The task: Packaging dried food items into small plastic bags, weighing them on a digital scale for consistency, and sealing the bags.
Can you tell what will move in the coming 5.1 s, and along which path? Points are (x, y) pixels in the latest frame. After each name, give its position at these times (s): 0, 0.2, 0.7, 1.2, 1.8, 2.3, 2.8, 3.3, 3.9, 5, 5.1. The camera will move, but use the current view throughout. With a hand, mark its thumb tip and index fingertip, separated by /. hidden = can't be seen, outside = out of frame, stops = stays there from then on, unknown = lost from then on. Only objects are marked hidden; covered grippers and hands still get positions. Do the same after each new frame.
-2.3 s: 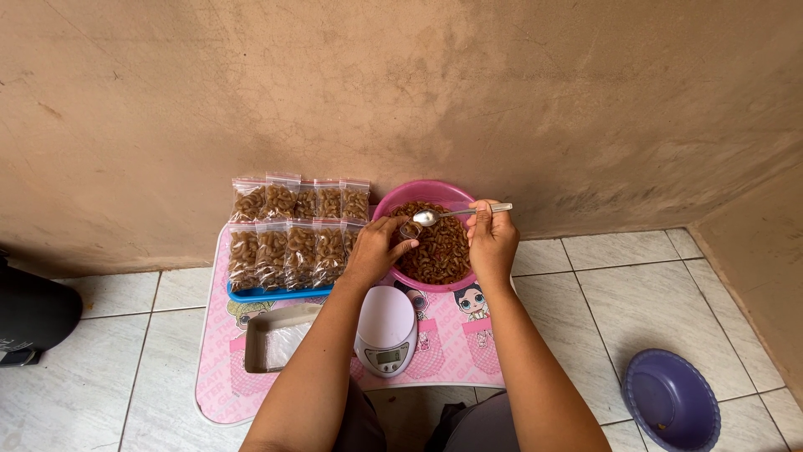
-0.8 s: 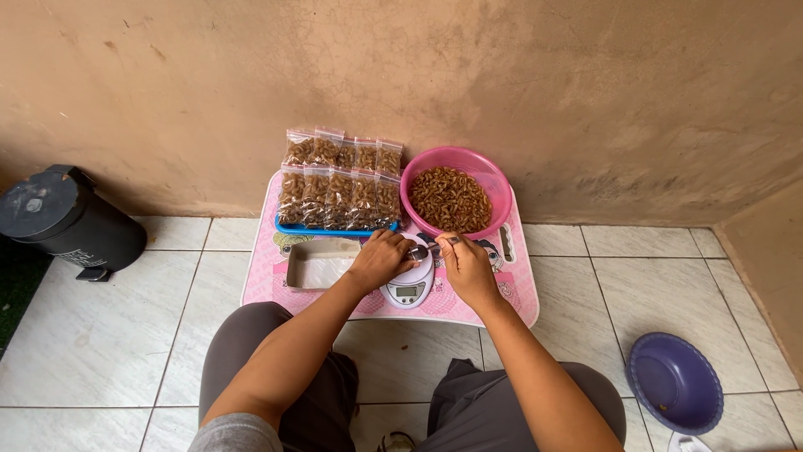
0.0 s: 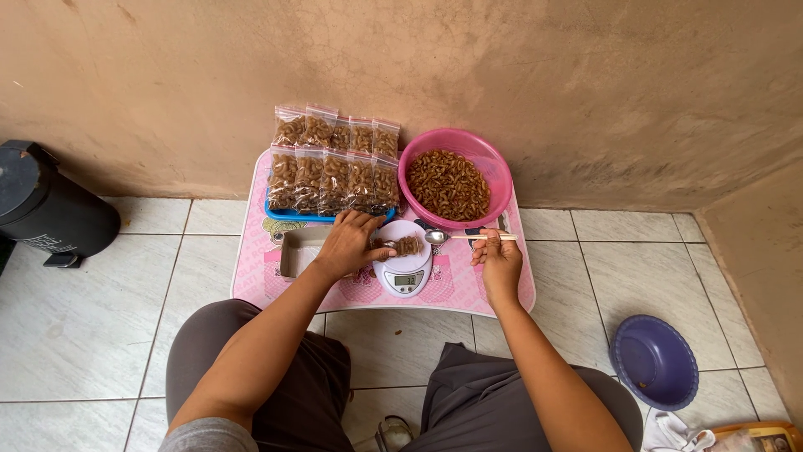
metal spoon: (469, 237) (473, 238) (466, 245) (459, 230) (484, 177) (484, 185) (506, 165) (483, 177) (493, 179) (506, 201) (505, 204)
small zip bag of dried food: (404, 246) (403, 246) (405, 247) (414, 229) (431, 183) (437, 184) (436, 181) (438, 184) (438, 183) (405, 247) (404, 246)
left hand: (395, 253)/(384, 220) (390, 250)/(380, 219) (409, 265)/(401, 232) (419, 243)/(408, 226) (440, 194)/(431, 181) (443, 194)/(434, 180) (445, 191)/(434, 179) (447, 194)/(437, 180) (447, 192)/(437, 180) (416, 255)/(409, 234) (415, 259)/(410, 231)
right hand: (495, 232)/(481, 232) (500, 234)/(488, 234) (489, 239)/(478, 239) (480, 227)/(468, 226) (510, 177)/(497, 175) (509, 178)/(495, 179) (527, 163)/(515, 165) (502, 170)/(488, 174) (525, 176)/(511, 175) (538, 199)/(523, 197) (537, 201)/(523, 199)

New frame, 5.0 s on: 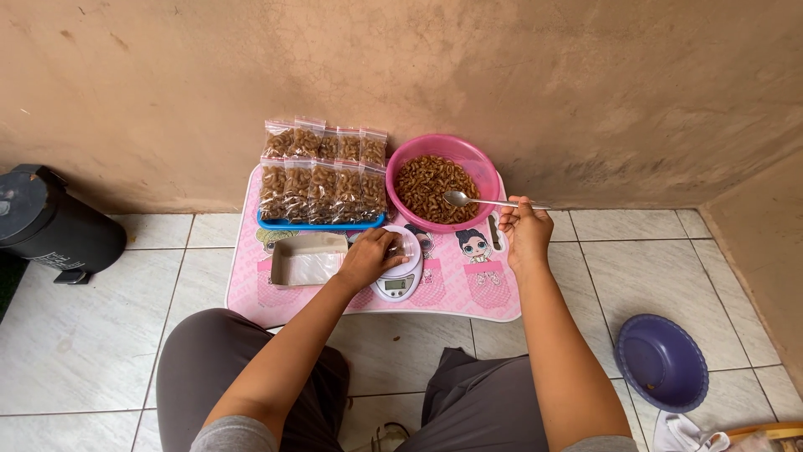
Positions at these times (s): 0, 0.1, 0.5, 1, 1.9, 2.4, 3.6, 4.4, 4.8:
metal spoon: (493, 202) (492, 205) (495, 215) (488, 218) (444, 201) (462, 176) (487, 183) (482, 221) (467, 237)
small zip bag of dried food: (395, 251) (394, 251) (386, 252) (386, 252) (404, 212) (420, 180) (401, 243) (389, 250) (389, 250)
left hand: (407, 259)/(399, 239) (405, 263)/(400, 236) (373, 251)/(363, 219) (379, 251)/(370, 219) (415, 226)/(404, 208) (430, 191)/(422, 170) (410, 257)/(407, 232) (382, 245)/(369, 211) (387, 248)/(375, 217)
right hand: (525, 198)/(511, 197) (524, 201)/(510, 199) (527, 211)/(513, 210) (517, 212)/(504, 212) (460, 195)/(449, 198) (484, 171)/(471, 171) (508, 177)/(496, 179) (508, 212)/(495, 215) (489, 226)/(478, 231)

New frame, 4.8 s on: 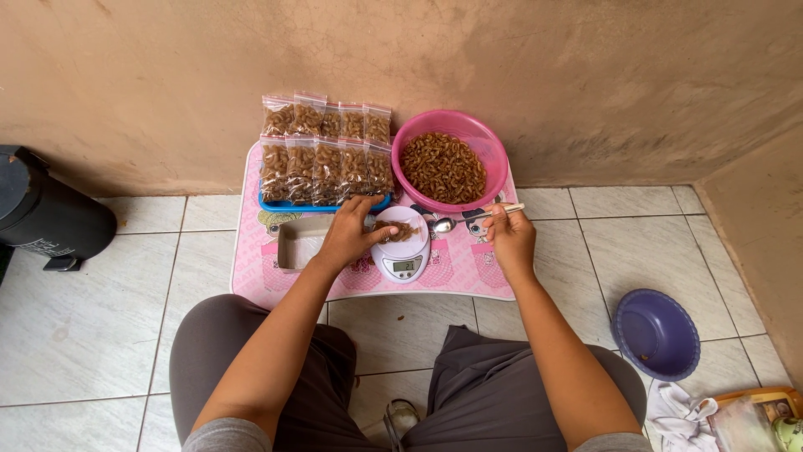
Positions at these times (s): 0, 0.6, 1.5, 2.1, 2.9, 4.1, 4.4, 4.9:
metal spoon: (477, 217) (464, 219) (455, 233) (487, 223) (477, 198) (493, 198) (493, 200) (481, 224)
left hand: (396, 231)/(382, 198) (403, 252)/(400, 221) (413, 248)/(408, 223) (405, 225)/(393, 199) (392, 225)/(381, 203) (397, 225)/(388, 208) (407, 233)/(398, 210) (421, 244)/(416, 221)
right hand: (500, 207)/(488, 211) (485, 215)/(473, 215) (477, 224)/(466, 227) (517, 216)/(504, 217) (482, 195)/(478, 193) (525, 196)/(518, 196) (528, 198)/(519, 196) (513, 217)/(505, 217)

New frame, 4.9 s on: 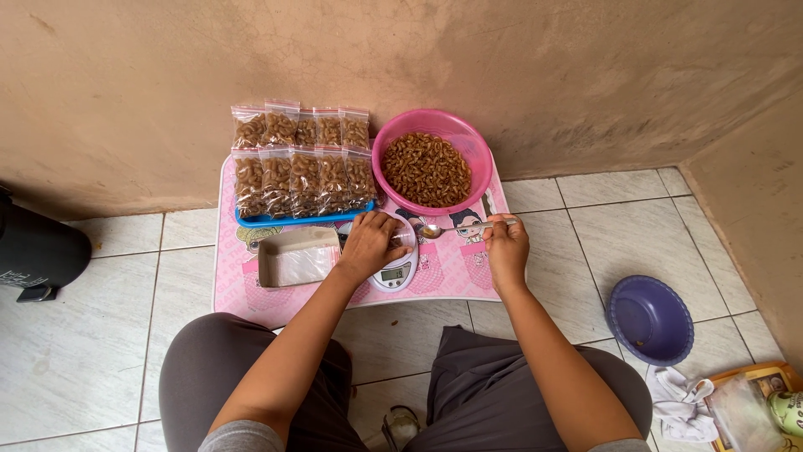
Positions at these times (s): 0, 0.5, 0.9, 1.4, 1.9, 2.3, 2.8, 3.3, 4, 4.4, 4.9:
metal spoon: (467, 227) (461, 227) (444, 225) (447, 228) (463, 218) (491, 199) (470, 198) (456, 198) stops
small zip bag of dried food: (397, 240) (398, 242) (399, 239) (389, 240) (384, 240) (382, 240) (382, 240) (382, 240) (390, 229) (369, 195) (369, 173)
left hand: (407, 251)/(401, 227) (409, 253)/(400, 228) (412, 255)/(402, 225) (399, 256)/(390, 221) (389, 237)/(374, 205) (375, 224)/(358, 198) (381, 230)/(366, 204) (377, 222)/(365, 200) (392, 224)/(389, 212) (366, 182)/(364, 175) (368, 163)/(363, 153)
right hand: (499, 218)/(491, 218) (493, 216)/(483, 218) (471, 214)/(463, 217) (475, 214)/(466, 218) (496, 205)/(487, 208) (528, 195)/(520, 193) (479, 194)/(474, 194) (434, 230)/(437, 232) (398, 216)/(397, 216) (359, 218)/(362, 201) (360, 186)/(360, 178)

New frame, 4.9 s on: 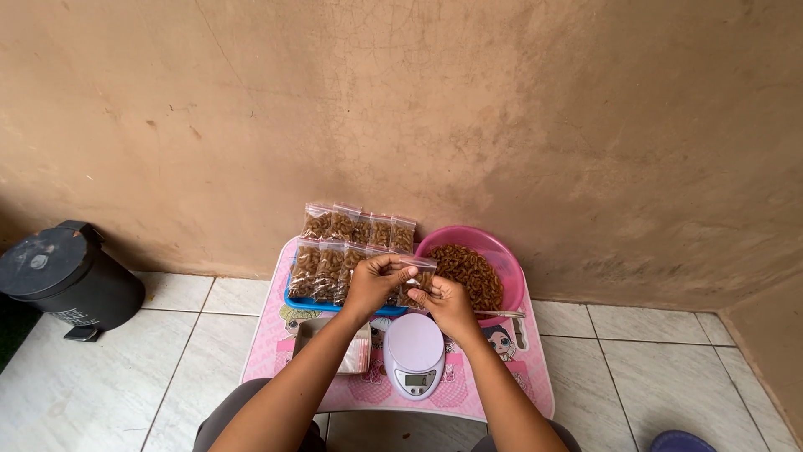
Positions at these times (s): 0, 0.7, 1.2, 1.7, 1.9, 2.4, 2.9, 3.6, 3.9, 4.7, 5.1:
small zip bag of dried food: (418, 279) (390, 269) (395, 274) (398, 271) (398, 271) (396, 270) (382, 269) (364, 226) stops
left hand: (419, 270)/(415, 260) (394, 252)/(394, 250) (399, 259)/(400, 260) (399, 256)/(404, 257) (395, 252)/(403, 254) (394, 253)/(400, 255) (377, 250)/(381, 253) (298, 218)/(301, 221) (293, 222)/(299, 223) (280, 240)/(286, 238) (286, 236)/(293, 234)
right hand: (408, 289)/(408, 282) (396, 256)/(394, 250) (402, 260)/(400, 258) (405, 257)/(403, 254) (405, 257)/(402, 253) (409, 257)/(402, 252) (386, 275)/(386, 262) (365, 225)/(375, 224) (353, 233)/(354, 222) (362, 362)/(349, 351) (347, 335)/(346, 335)

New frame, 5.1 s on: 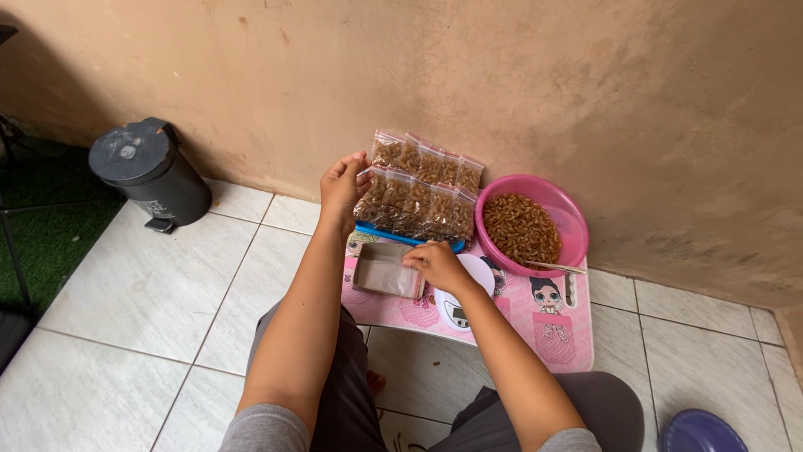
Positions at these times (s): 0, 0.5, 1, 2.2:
empty clear zip bag: (412, 275) (468, 222) (493, 222) (514, 211)
left hand: (361, 157)/(366, 156) (471, 228)/(468, 223) (491, 227)/(488, 224) (504, 213)/(503, 215)
right hand: (402, 262)/(401, 262) (485, 221)/(480, 218) (496, 218)/(498, 217) (524, 224)/(519, 207)

